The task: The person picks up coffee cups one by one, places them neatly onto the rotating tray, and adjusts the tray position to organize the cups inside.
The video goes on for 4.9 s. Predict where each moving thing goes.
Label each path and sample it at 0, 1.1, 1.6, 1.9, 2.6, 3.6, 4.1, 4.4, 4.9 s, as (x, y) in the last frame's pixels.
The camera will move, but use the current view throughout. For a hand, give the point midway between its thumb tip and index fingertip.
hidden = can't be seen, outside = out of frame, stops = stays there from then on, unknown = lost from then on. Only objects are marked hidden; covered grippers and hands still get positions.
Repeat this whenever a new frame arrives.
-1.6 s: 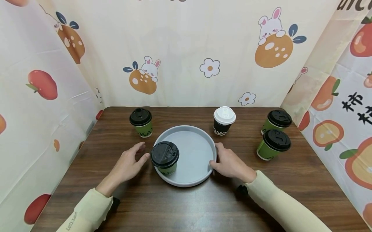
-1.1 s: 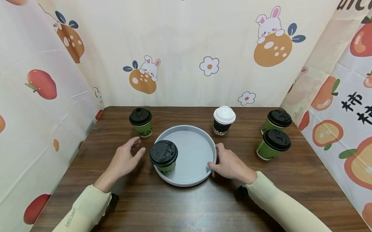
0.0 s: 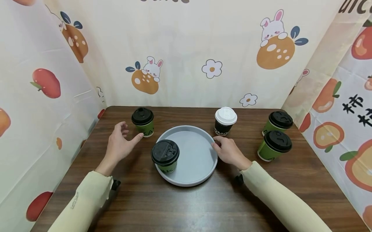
green coffee cup with black lid: (144, 122) (144, 122) (144, 122) (144, 122) (136, 128) (131, 138) (130, 144) (131, 149) (134, 157)
left hand: (131, 128) (138, 119) (141, 118) (141, 119) (134, 125) (128, 136) (129, 143) (131, 148) (134, 157)

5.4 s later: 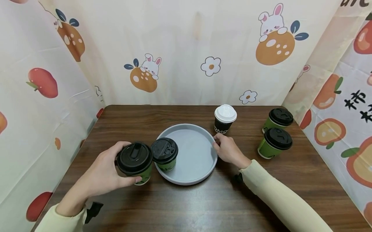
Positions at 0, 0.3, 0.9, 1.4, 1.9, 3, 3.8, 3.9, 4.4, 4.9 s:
green coffee cup with black lid: (137, 163) (139, 165) (152, 171) (166, 170) (178, 169) (193, 166) (196, 165) stops
left hand: (137, 163) (140, 166) (154, 173) (168, 172) (180, 172) (193, 167) (196, 166) stops

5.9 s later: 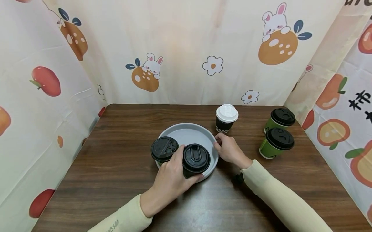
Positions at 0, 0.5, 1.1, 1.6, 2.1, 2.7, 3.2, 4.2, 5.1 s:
left hand: (194, 162) (194, 164) (193, 165) (191, 165) (190, 165) (188, 166) (183, 169) (162, 166) (140, 144)

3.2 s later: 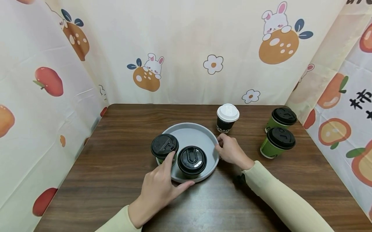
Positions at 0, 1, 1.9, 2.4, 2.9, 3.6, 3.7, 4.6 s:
left hand: (184, 169) (163, 165) (141, 144) (147, 138) (149, 137) (148, 138) stops

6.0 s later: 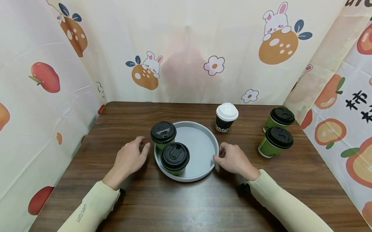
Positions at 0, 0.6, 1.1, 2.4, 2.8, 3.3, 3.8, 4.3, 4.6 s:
green coffee cup with black lid: (176, 159) (172, 157) (170, 156) (167, 153) stops
green coffee cup with black lid: (164, 136) (165, 133) (166, 131) (168, 128) stops
left hand: (145, 142) (147, 143) (150, 143) (156, 143) (156, 145) stops
right hand: (218, 157) (216, 162) (215, 165) (212, 169) (214, 166) (218, 160) (223, 147) (227, 135) (229, 131)

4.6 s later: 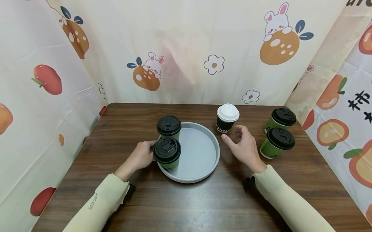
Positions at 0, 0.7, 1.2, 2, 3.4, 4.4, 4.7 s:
right hand: (230, 132) (233, 125) (233, 122) (230, 121) (227, 121) (225, 121) (223, 122)

